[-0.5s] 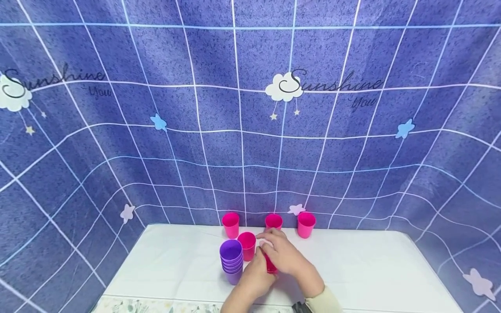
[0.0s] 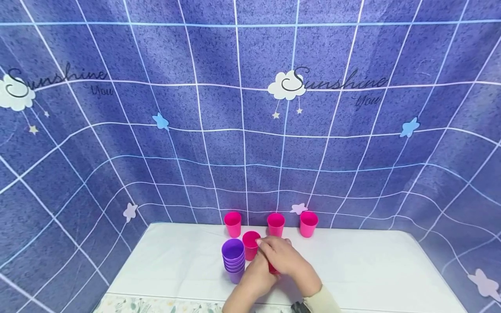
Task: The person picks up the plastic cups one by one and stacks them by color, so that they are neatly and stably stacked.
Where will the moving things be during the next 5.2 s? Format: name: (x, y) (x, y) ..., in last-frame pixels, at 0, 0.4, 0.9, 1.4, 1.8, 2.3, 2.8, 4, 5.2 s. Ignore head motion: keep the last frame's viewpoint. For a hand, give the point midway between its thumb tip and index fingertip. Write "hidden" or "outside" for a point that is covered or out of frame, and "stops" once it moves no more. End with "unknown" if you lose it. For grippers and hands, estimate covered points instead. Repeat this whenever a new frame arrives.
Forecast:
pink plastic cup: (251, 245) (256, 243) (265, 234) (273, 229) (283, 231) (280, 240) (277, 244) (274, 254) (273, 255)
right hand: (254, 246) (261, 239) (266, 231) (273, 224) (284, 219) (280, 226) (274, 232) (269, 239) (306, 227)

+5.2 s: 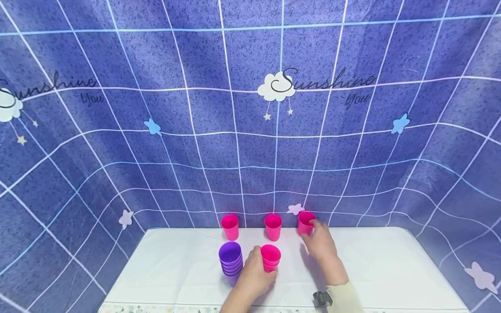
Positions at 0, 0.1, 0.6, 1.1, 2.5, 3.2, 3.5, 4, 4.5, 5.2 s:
pink plastic cup: (305, 223) (306, 224) (304, 226) (302, 227) (292, 230) (284, 237) (281, 241) (278, 248) (276, 252) (273, 254)
right hand: (303, 227) (302, 228) (301, 231) (299, 228) (289, 224) (280, 228) (277, 233) (272, 247) (268, 252) (271, 255)

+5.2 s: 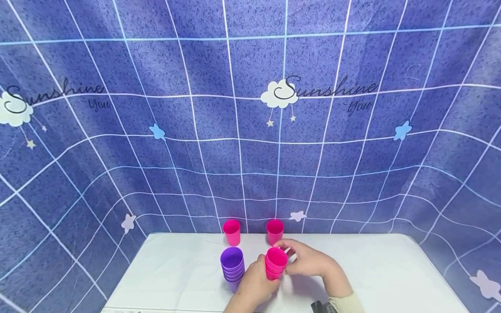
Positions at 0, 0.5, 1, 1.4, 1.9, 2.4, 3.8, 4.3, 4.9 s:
pink plastic cup: (275, 231) (275, 231) (276, 232) (278, 238) (281, 236) (287, 234) (285, 243) (282, 247) (279, 250)
right hand: (273, 261) (282, 239) (278, 242) (279, 248) (279, 243) (282, 229) (281, 236) (276, 242) (273, 250)

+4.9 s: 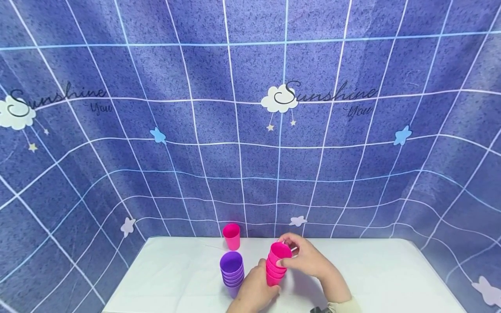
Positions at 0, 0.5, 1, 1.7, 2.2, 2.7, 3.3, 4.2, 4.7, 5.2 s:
pink plastic cup: (232, 237) (232, 237) (232, 237) (232, 237) (232, 237) (232, 237) (232, 237) (232, 237) (237, 237) (244, 235)
right hand: (273, 254) (272, 259) (268, 262) (265, 260) (269, 244) (269, 250) (258, 241) (238, 240) (239, 243) (246, 240)

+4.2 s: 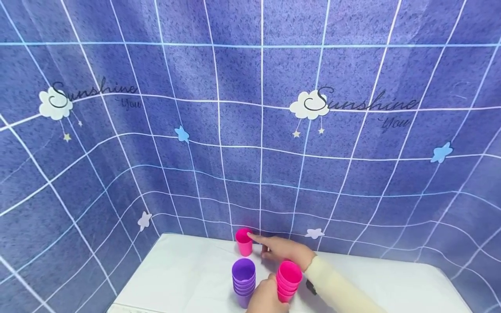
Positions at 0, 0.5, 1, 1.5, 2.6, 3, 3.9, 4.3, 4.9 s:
pink plastic cup: (244, 242) (251, 243) (258, 242) (272, 235) (295, 240) (300, 249) (296, 260) (294, 264) (291, 269)
right hand: (251, 245) (252, 249) (260, 247) (273, 240) (293, 233) (296, 242) (291, 259) (287, 263) (283, 269)

